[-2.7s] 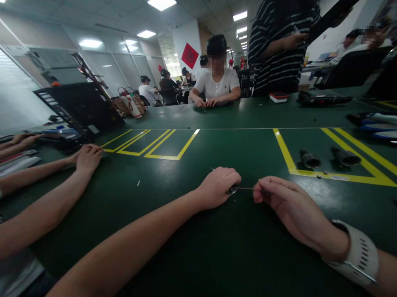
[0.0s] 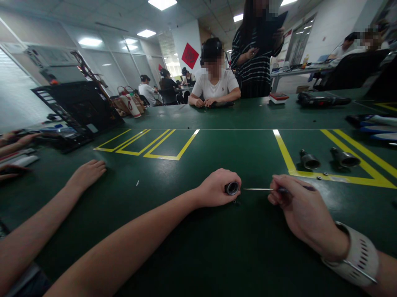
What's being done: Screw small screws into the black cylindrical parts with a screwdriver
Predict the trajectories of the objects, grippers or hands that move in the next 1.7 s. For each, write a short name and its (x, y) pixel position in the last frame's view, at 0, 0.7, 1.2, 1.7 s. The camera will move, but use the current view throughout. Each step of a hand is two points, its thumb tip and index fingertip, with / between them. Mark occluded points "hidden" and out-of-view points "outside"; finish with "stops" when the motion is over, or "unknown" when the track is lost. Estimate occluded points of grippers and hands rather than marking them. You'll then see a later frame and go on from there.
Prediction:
purple-handled screwdriver: (276, 190) (234, 195) outside (370, 283)
black cylindrical socket part: (231, 187) (214, 156) (194, 177) (241, 214)
left hand: (240, 195)/(240, 191) (232, 156)/(222, 158) (196, 180)/(203, 170) (245, 223)/(244, 203)
right hand: (272, 173)/(276, 187) (233, 206)/(223, 195) outside (341, 269)/(339, 295)

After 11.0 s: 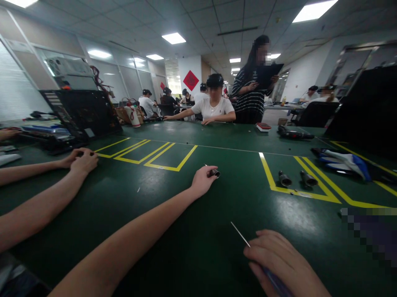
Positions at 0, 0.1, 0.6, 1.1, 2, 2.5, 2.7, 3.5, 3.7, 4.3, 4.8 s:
purple-handled screwdriver: hidden (255, 231) (279, 172) (276, 178) (239, 227) (254, 210) (262, 203) (262, 205) (268, 215) (251, 193) (269, 223)
black cylindrical socket part: (213, 172) (215, 170) (216, 168) (215, 168) (285, 185) (280, 184) stops
black cylindrical socket part: (284, 179) (284, 179) (281, 180) (278, 181) (257, 198) (241, 212) (241, 212) hidden hidden (239, 202) (217, 185)
left hand: (216, 177)/(218, 168) (218, 174)/(219, 167) (218, 171)/(218, 165) (217, 171)/(217, 165) (284, 191)/(289, 185) (263, 180)/(265, 173) (245, 190)/(247, 186) (250, 223)/(251, 213) (249, 222)/(249, 215) (247, 211)/(244, 200) (225, 185)/(225, 180)

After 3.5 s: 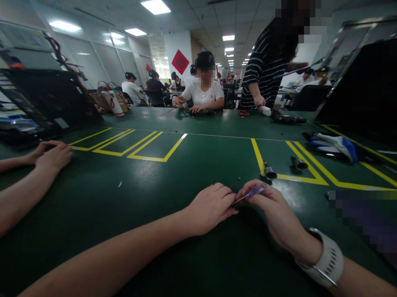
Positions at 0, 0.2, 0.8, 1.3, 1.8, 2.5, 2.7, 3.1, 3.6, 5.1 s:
purple-handled screwdriver: (250, 195) (256, 205) (240, 182) (257, 213) (280, 205) (239, 160) (208, 170) (215, 167) (280, 203) hidden
black cylindrical socket part: (269, 172) (269, 172) (269, 172) (269, 172) (269, 172) (235, 164) (202, 172) stops
black cylindrical socket part: hidden hidden (227, 192) (202, 176) (216, 200) (216, 205) (220, 219) (220, 220) (218, 212) (217, 219)
left hand: (238, 213)/(239, 202) (237, 211)/(237, 204) (235, 202)/(232, 190) (210, 176)/(211, 171) (219, 210)/(221, 189) (222, 220)/(224, 195) (225, 235)/(230, 205) (225, 236)/(230, 206) (222, 223)/(225, 202) (222, 221)/(225, 209)
right hand: (246, 198)/(241, 195) (238, 204)/(234, 210) (233, 186)/(232, 184) (247, 219)/(238, 213) (263, 197)/(264, 214) (231, 165)/(231, 162) (205, 175)/(201, 173) (210, 174)/(203, 170) (263, 197)/(265, 214) unknown

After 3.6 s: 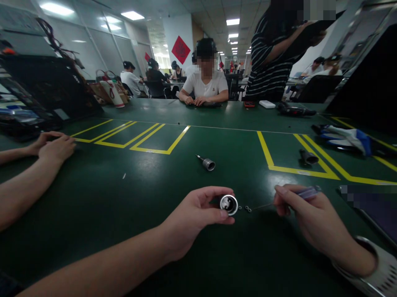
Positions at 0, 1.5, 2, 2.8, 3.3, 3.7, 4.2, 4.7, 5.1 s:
purple-handled screwdriver: (294, 197) hidden (269, 263) (289, 199) (289, 221) (316, 218) (278, 256) (267, 260) (267, 262)
black cylindrical socket part: (228, 205) (227, 212) (227, 213) (225, 209) (227, 208) (228, 208) (230, 214) stops
small dark screw: hidden (246, 209) (246, 209) (246, 209) (250, 216) (248, 205) hidden hidden hidden
left hand: (233, 216)/(234, 195) (232, 214)/(234, 202) (230, 214)/(236, 201) (230, 211)/(234, 198) (232, 213)/(234, 197) (233, 213)/(234, 198) (238, 216)/(238, 204) stops

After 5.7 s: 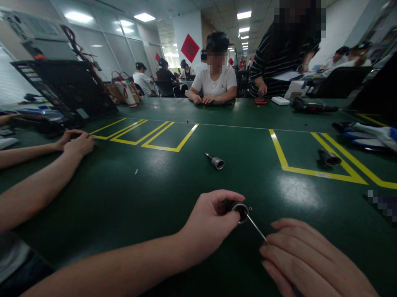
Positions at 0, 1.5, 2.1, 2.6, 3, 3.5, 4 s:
purple-handled screwdriver: (279, 261) (312, 253) (297, 238) (286, 235) (301, 254) (289, 257) (287, 263)
black cylindrical socket part: (239, 213) (233, 201) (226, 192) (227, 191) (229, 193) (236, 204) (234, 207)
small dark screw: hidden hidden (235, 213) (235, 213) (243, 212) hidden hidden
left hand: (246, 216)/(247, 200) (233, 211)/(247, 198) (229, 201)/(239, 187) (232, 201)/(237, 183) (237, 198)/(236, 182) (241, 210)/(244, 192) (238, 206)/(243, 196)
right hand: (274, 254)/(261, 257) (287, 237)/(278, 247) (269, 225)/(267, 241) (262, 225)/(260, 240) (277, 239)/(269, 250) (273, 239)/(256, 236) (276, 242)/(257, 247)

